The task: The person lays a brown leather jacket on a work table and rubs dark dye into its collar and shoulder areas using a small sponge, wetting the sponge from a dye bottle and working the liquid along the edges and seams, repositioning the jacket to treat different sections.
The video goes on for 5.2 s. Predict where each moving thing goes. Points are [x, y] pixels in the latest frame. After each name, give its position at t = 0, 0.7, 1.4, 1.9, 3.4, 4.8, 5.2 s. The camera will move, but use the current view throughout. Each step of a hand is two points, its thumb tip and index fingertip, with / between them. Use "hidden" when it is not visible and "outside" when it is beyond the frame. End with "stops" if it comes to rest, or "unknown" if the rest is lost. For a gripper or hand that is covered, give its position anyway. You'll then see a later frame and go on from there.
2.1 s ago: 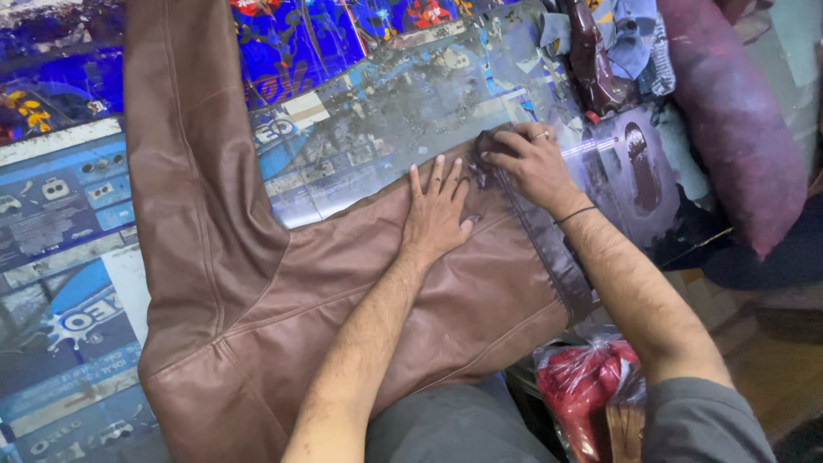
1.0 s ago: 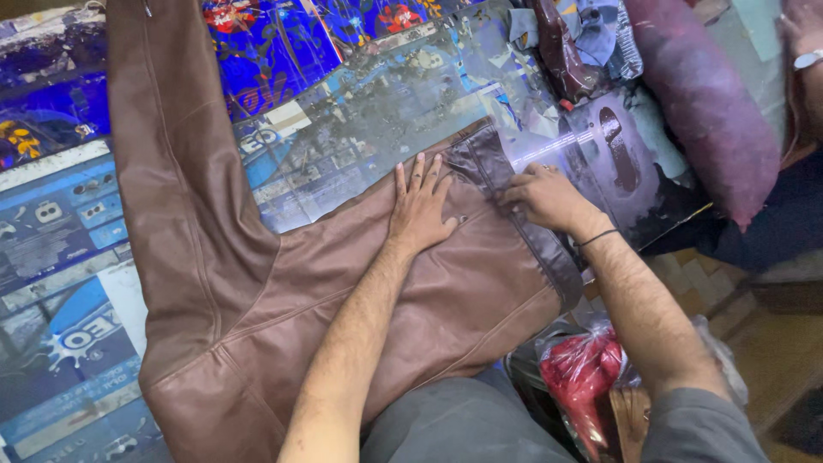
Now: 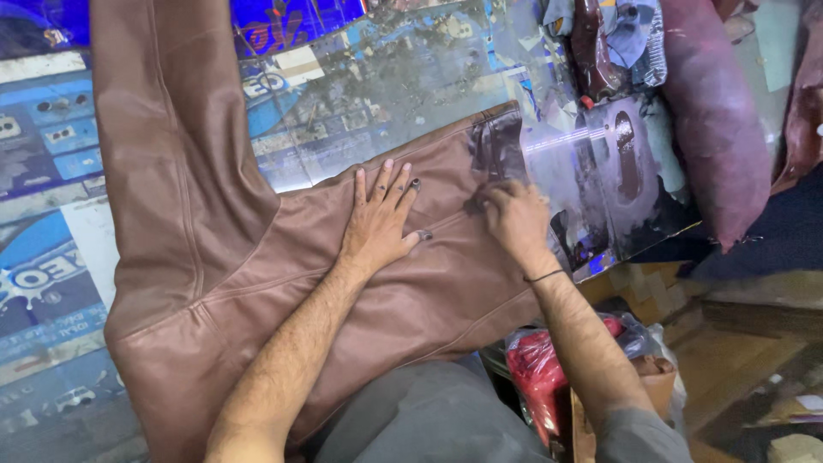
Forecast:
small dye-stained sponge: [486, 195] [503, 186] [488, 142] [480, 115] [495, 116] [626, 171] [623, 185]
left hand: [425, 238]/[415, 183] [426, 237]/[416, 182] [429, 233]/[416, 181] [428, 232]/[415, 182] [420, 234]/[412, 184] [413, 227]/[405, 176] [410, 223]/[406, 175]
right hand: [487, 206]/[483, 197] [500, 201]/[490, 187] [495, 164]/[481, 154] [483, 138]/[471, 128] [497, 142]/[487, 133] [618, 175]/[622, 163] [621, 189]/[621, 175]

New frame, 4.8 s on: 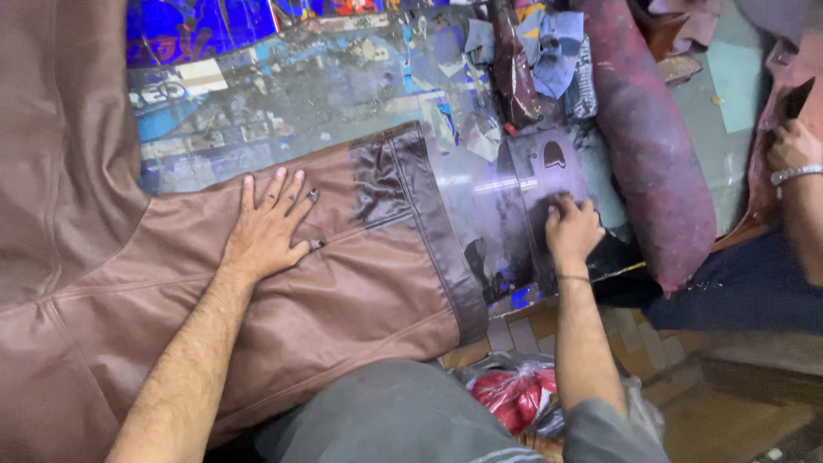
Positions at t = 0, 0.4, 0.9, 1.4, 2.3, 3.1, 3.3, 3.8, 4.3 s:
small dye-stained sponge: [559, 203] [555, 216] [401, 218] [323, 208] [373, 165] [317, 175] [335, 187] [366, 207] [410, 181]
brown leather jacket: [174, 264] [174, 264] [174, 264] [174, 264] [149, 246] [134, 251] [138, 250] [138, 251] [132, 242]
left hand: [319, 244]/[313, 192] [319, 240]/[316, 192] [258, 254]/[257, 202] [259, 259]/[257, 204] [226, 205]/[227, 180] [199, 207]/[205, 167] [199, 207]/[206, 168] [194, 208]/[207, 170] [194, 197]/[201, 161]
right hand: [552, 207]/[556, 195] [553, 220]/[552, 206] [400, 230]/[409, 209] [338, 213]/[334, 198] [361, 183]/[355, 170] [308, 197]/[295, 187] [332, 207]/[320, 196] [361, 221]/[353, 209] [400, 180]/[407, 166]

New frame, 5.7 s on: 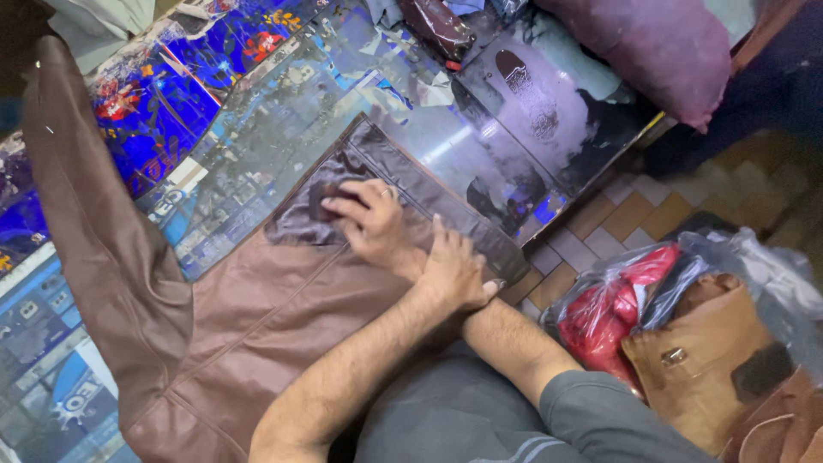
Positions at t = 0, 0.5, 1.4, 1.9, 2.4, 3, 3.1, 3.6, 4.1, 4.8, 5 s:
small dye-stained sponge: [329, 199] [528, 86] [549, 108] [524, 129] [277, 253] [275, 231] [282, 223] [268, 261] [270, 237] [273, 277] [250, 286]
left hand: [496, 286]/[481, 251] [286, 293]/[260, 273] [275, 298]/[246, 281] [274, 289]/[252, 274] [247, 318]/[211, 282] [253, 328]/[207, 282] [253, 327]/[207, 282] [218, 301]/[208, 278] [203, 310]/[198, 292] stops
right hand: [343, 220]/[332, 202] [522, 92]/[526, 74] [555, 110]/[545, 103] [516, 131]/[522, 110] [293, 256]/[277, 250] [281, 241]/[270, 230] [282, 239]/[270, 227] [293, 249]/[278, 242] [274, 264]/[259, 257] [285, 277]/[268, 270] [267, 286]/[252, 280]

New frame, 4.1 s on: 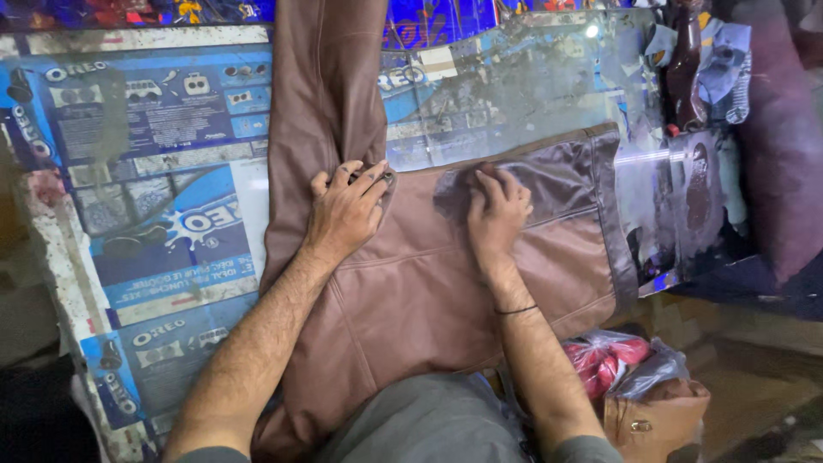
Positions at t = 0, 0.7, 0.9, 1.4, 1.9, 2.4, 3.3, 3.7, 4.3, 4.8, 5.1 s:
small dye-stained sponge: [481, 177] [456, 214] [434, 209] [406, 185] [420, 208] [389, 223] [395, 224] [390, 227] [371, 238] [335, 259] [334, 262]
left hand: [377, 203]/[384, 184] [372, 206]/[383, 184] [371, 206]/[380, 183] [368, 206]/[377, 183] [366, 206]/[377, 182] [360, 205]/[374, 188] [348, 208]/[363, 195] [327, 201]/[352, 179] [299, 213]/[290, 182] [303, 264]/[267, 218] [295, 270]/[268, 229]
right hand: [461, 202]/[457, 188] [465, 219]/[460, 205] [448, 218]/[445, 206] [420, 202]/[412, 189] [427, 224]/[418, 212] [401, 231]/[394, 214] [392, 243]/[389, 226] [375, 255]/[373, 236] [360, 263]/[358, 244] [349, 273]/[346, 251] [346, 277]/[343, 256]

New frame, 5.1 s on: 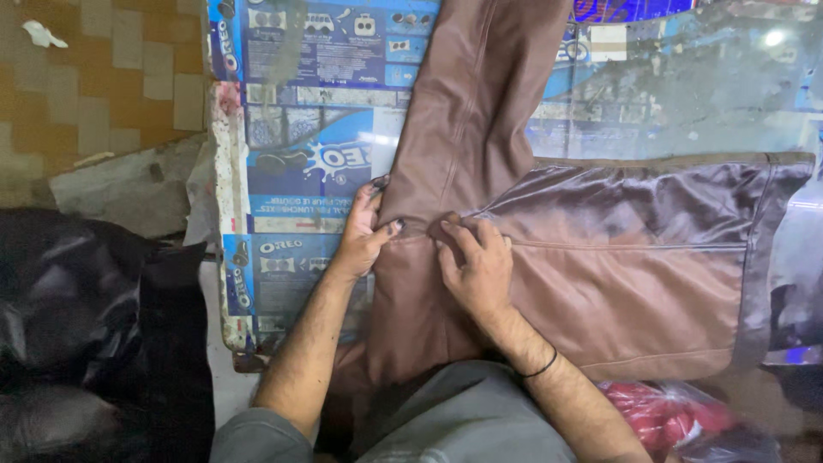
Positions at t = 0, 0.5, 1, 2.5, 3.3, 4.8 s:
small dye-stained sponge: [444, 228] [490, 228] [488, 229] [583, 230] [590, 235] [688, 230]
brown leather jacket: [502, 225] [500, 224] [500, 219] [504, 219] [506, 215] [487, 215]
left hand: [401, 225]/[387, 181] [404, 220]/[391, 179] [390, 204]/[376, 173] [386, 188]/[360, 163] [382, 189]/[358, 166] [373, 194]/[353, 175]
right hand: [451, 245]/[455, 225] [507, 241]/[501, 224] [514, 238]/[491, 235] [595, 239]/[570, 239] [618, 240]/[592, 237] [708, 250]/[680, 242]

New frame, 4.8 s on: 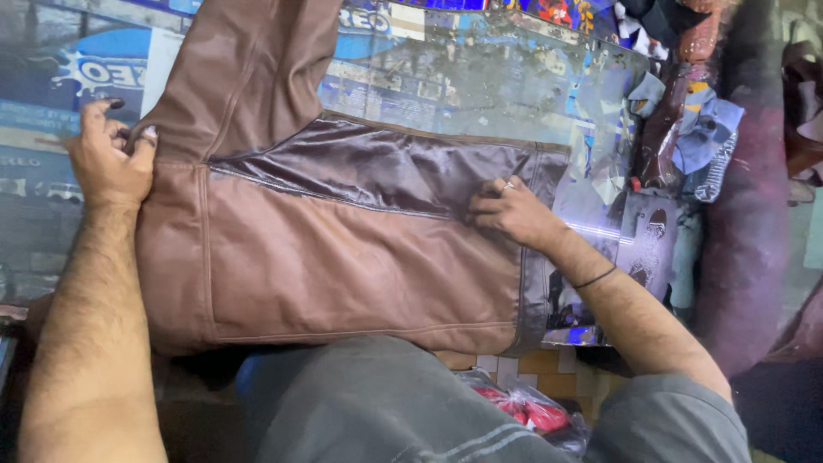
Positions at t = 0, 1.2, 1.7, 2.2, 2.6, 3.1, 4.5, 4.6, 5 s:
small dye-stained sponge: [476, 210] [669, 265] [643, 282] [430, 185] [428, 204] [360, 189] [229, 176] [240, 183] [412, 214]
right hand: [490, 228]/[471, 221] [662, 262]/[679, 256] [642, 275]/[654, 265] [458, 208]/[450, 192] [446, 202]/[432, 188] [389, 202]/[372, 182] [256, 203]/[238, 180] [266, 217]/[244, 191] [413, 231]/[402, 215]

